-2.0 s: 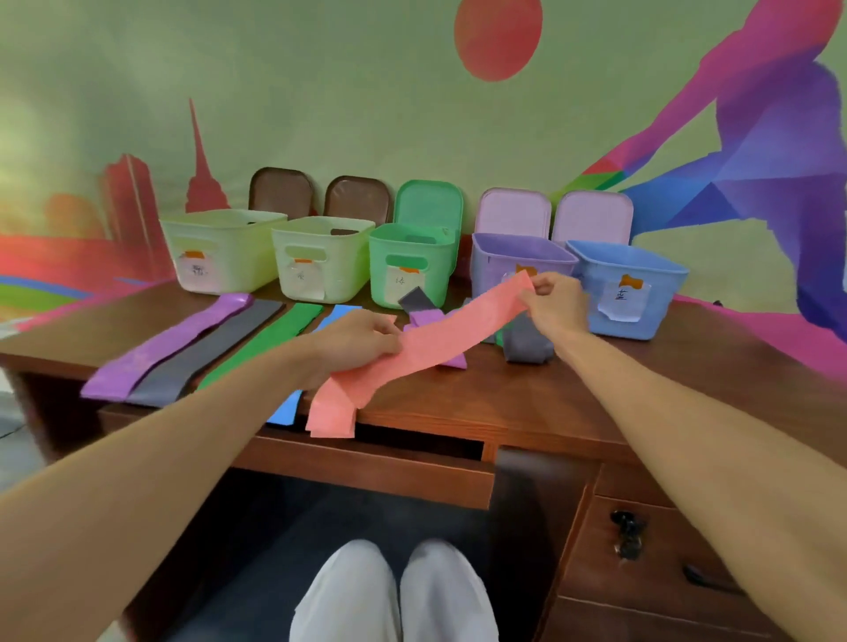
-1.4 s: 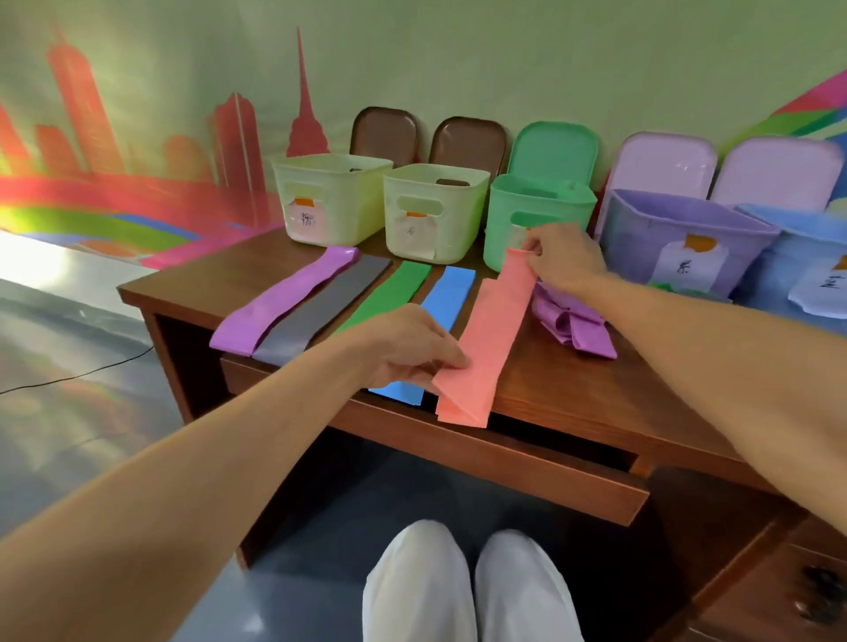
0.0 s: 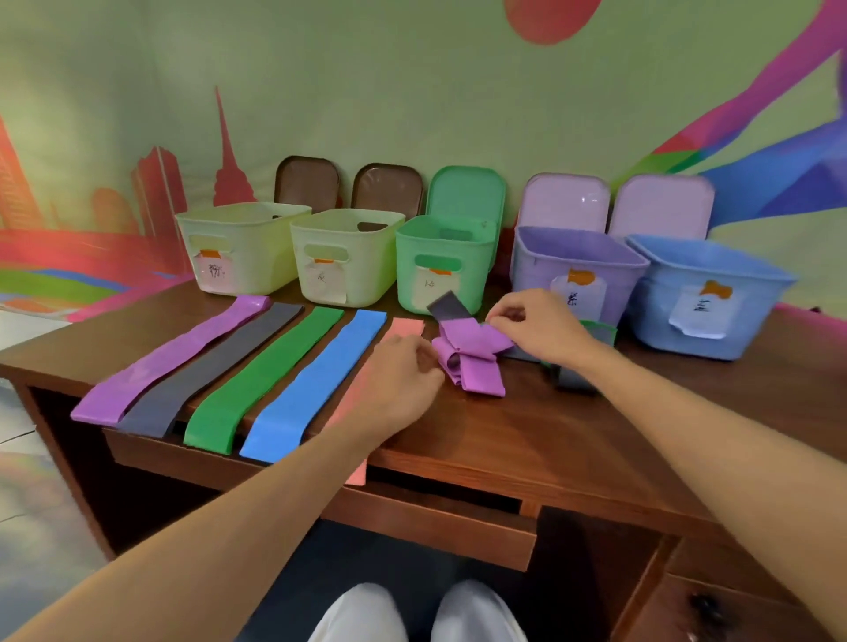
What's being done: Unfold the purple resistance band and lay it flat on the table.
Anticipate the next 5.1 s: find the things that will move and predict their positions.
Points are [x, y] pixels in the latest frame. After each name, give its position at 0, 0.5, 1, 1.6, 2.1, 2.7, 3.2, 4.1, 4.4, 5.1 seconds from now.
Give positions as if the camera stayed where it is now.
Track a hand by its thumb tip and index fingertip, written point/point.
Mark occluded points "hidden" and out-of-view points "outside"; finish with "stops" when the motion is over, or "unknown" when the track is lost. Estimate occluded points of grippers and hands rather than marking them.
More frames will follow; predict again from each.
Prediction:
purple resistance band: [475, 351] [475, 351] [499, 314] [551, 329] [521, 320] [298, 316] [165, 334] [175, 354] stops
left hand: [437, 366]/[442, 351] [441, 334]/[443, 320] [451, 348]/[453, 330] [505, 350]/[500, 340] [481, 326]/[477, 323] [260, 317]/[260, 335] [135, 346]/[138, 365] [153, 353]/[135, 356] [151, 349]/[147, 335] [370, 320]/[375, 316]
right hand: [492, 320]/[484, 323] [475, 348]/[471, 349] [586, 276]/[577, 281] [629, 293]/[617, 295] [628, 297]/[618, 291] [416, 257]/[412, 249] [274, 262]/[271, 261] [257, 294]/[255, 297] [263, 278]/[261, 276] [449, 288]/[448, 293]

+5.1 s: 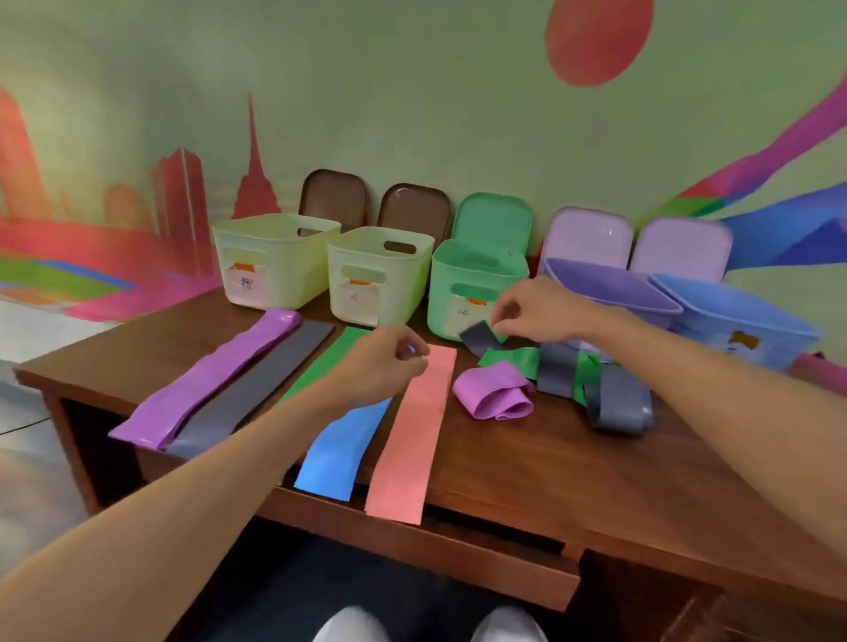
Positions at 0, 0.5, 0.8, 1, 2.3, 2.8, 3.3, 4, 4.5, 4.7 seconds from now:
purple resistance band: [494, 392] [494, 392] [485, 397] [487, 396] [558, 345] [501, 362] [368, 378] [225, 363] [222, 373] [219, 377]
left hand: [425, 356]/[429, 351] [470, 366]/[471, 358] [468, 375]/[463, 367] [475, 375]/[470, 368] [558, 353]/[536, 363] [489, 352]/[479, 366] [350, 376]/[350, 385] [189, 372]/[195, 367] [191, 367]/[194, 364] [189, 371]/[187, 367]
right hand: [498, 326]/[494, 329] [536, 370]/[530, 378] [518, 371]/[520, 380] [521, 381]/[520, 376] [637, 326]/[639, 319] [589, 322]/[592, 318] [455, 309]/[465, 305] [289, 290]/[292, 290] [284, 307]/[289, 307] [283, 312]/[288, 313]

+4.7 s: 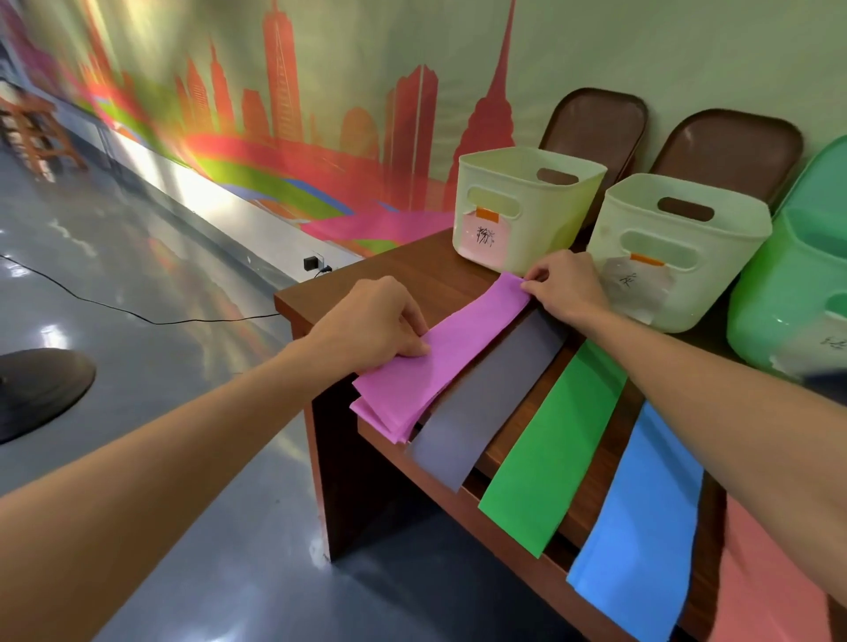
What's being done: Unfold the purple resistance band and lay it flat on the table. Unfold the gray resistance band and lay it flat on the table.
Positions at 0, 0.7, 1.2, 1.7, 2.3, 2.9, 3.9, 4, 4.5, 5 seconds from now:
purple resistance band: [447, 348] [480, 331] stops
left hand: [429, 345]/[426, 337] [516, 365]/[528, 352] outside outside outside outside outside outside outside outside
right hand: [523, 279]/[526, 281] [618, 320]/[613, 322] outside outside outside outside outside outside outside outside

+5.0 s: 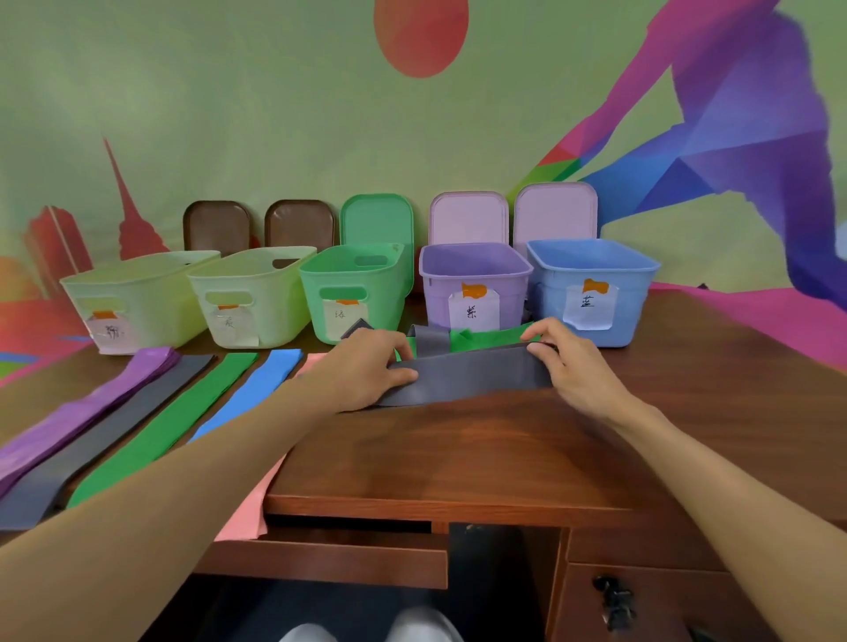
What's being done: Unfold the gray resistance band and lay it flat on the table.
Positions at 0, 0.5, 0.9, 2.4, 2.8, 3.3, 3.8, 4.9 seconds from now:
gray resistance band: [463, 375] [453, 412] [442, 398] [114, 419] [126, 428] [124, 414] stops
left hand: [418, 365]/[412, 352] [404, 411]/[396, 402] [378, 403]/[366, 413] [38, 466]/[46, 453] [56, 463]/[64, 444] [54, 455]/[73, 420] [204, 400]/[222, 389] [412, 359]/[409, 347]
right hand: [531, 342]/[521, 343] [540, 400]/[532, 375] [526, 353]/[538, 342] [184, 336]/[186, 336] [194, 351]/[193, 352] [199, 343]/[200, 342] [299, 352]/[304, 353] [450, 370]/[440, 352]

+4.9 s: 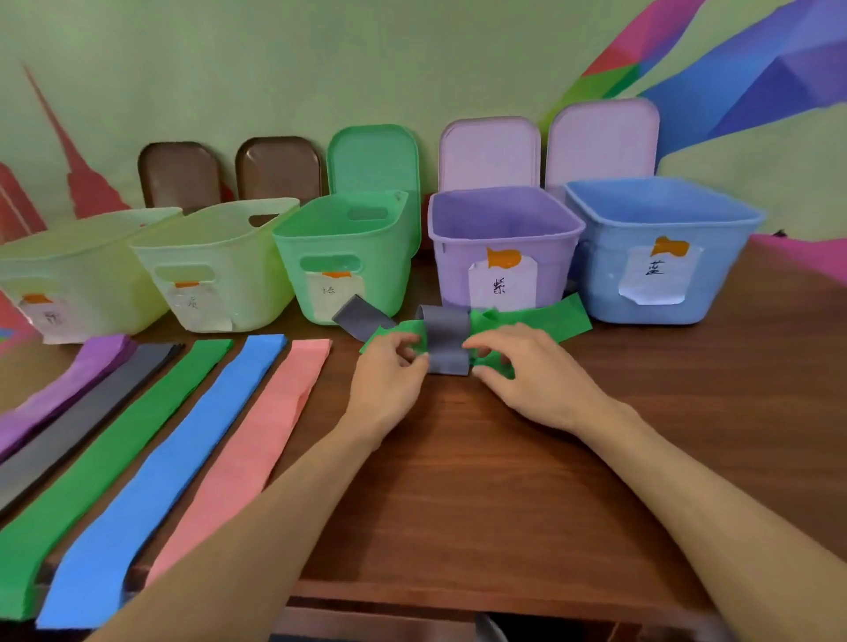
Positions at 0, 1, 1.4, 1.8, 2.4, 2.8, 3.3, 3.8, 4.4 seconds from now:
gray resistance band: [446, 339] [470, 310] [504, 314] [515, 337] [512, 323] [453, 337] [269, 385] [87, 418] [86, 437]
left hand: [423, 350]/[419, 333] [397, 334]/[407, 327] [459, 345]/[461, 325] [501, 360]/[482, 358] [434, 357]/[432, 352] [336, 357]/[343, 370] [124, 465]/[124, 463] outside outside
right hand: [473, 366]/[460, 342] [550, 280]/[546, 279] [600, 265]/[594, 267] [643, 258]/[636, 261] [654, 272]/[650, 272] [576, 287]/[583, 283] [378, 277]/[388, 274] [159, 293]/[170, 286] [146, 330]/[151, 327]

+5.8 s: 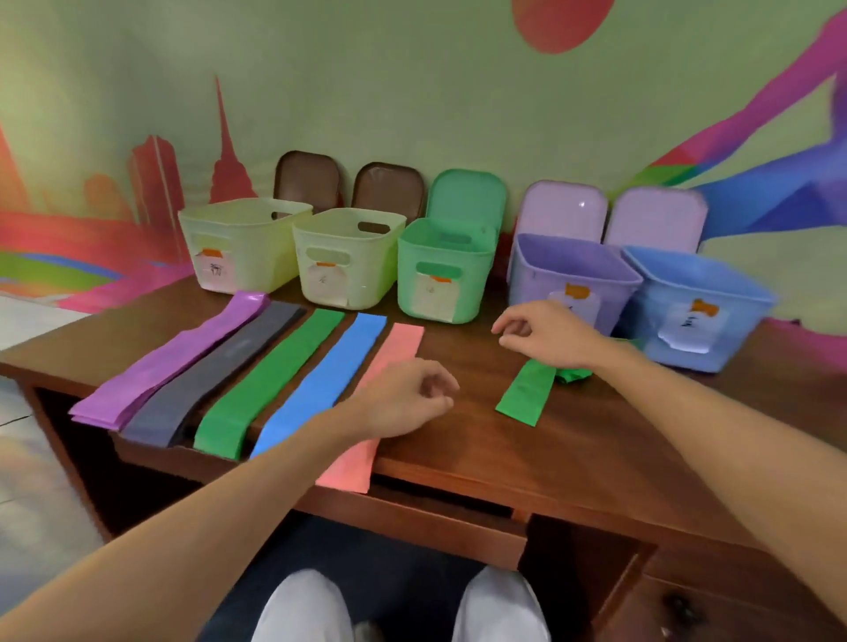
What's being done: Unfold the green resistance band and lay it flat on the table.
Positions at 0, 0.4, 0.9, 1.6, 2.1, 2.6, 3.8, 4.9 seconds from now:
green resistance band: [532, 387] [543, 379] [550, 362] [607, 296] [632, 304] [482, 311] [269, 378] [272, 383]
left hand: [453, 396]/[461, 388] [522, 399]/[522, 398] [536, 359]/[534, 354] [568, 344]/[563, 333] [607, 323]/[604, 323] [468, 302]/[465, 302] [263, 374]/[254, 356] [279, 359]/[287, 335]
right hand: [500, 341]/[492, 335] [546, 379]/[538, 365] [549, 356]/[554, 357] [609, 257]/[616, 258] [646, 217]/[650, 214] [545, 250]/[543, 245] [336, 302]/[334, 305] [367, 301]/[371, 309]

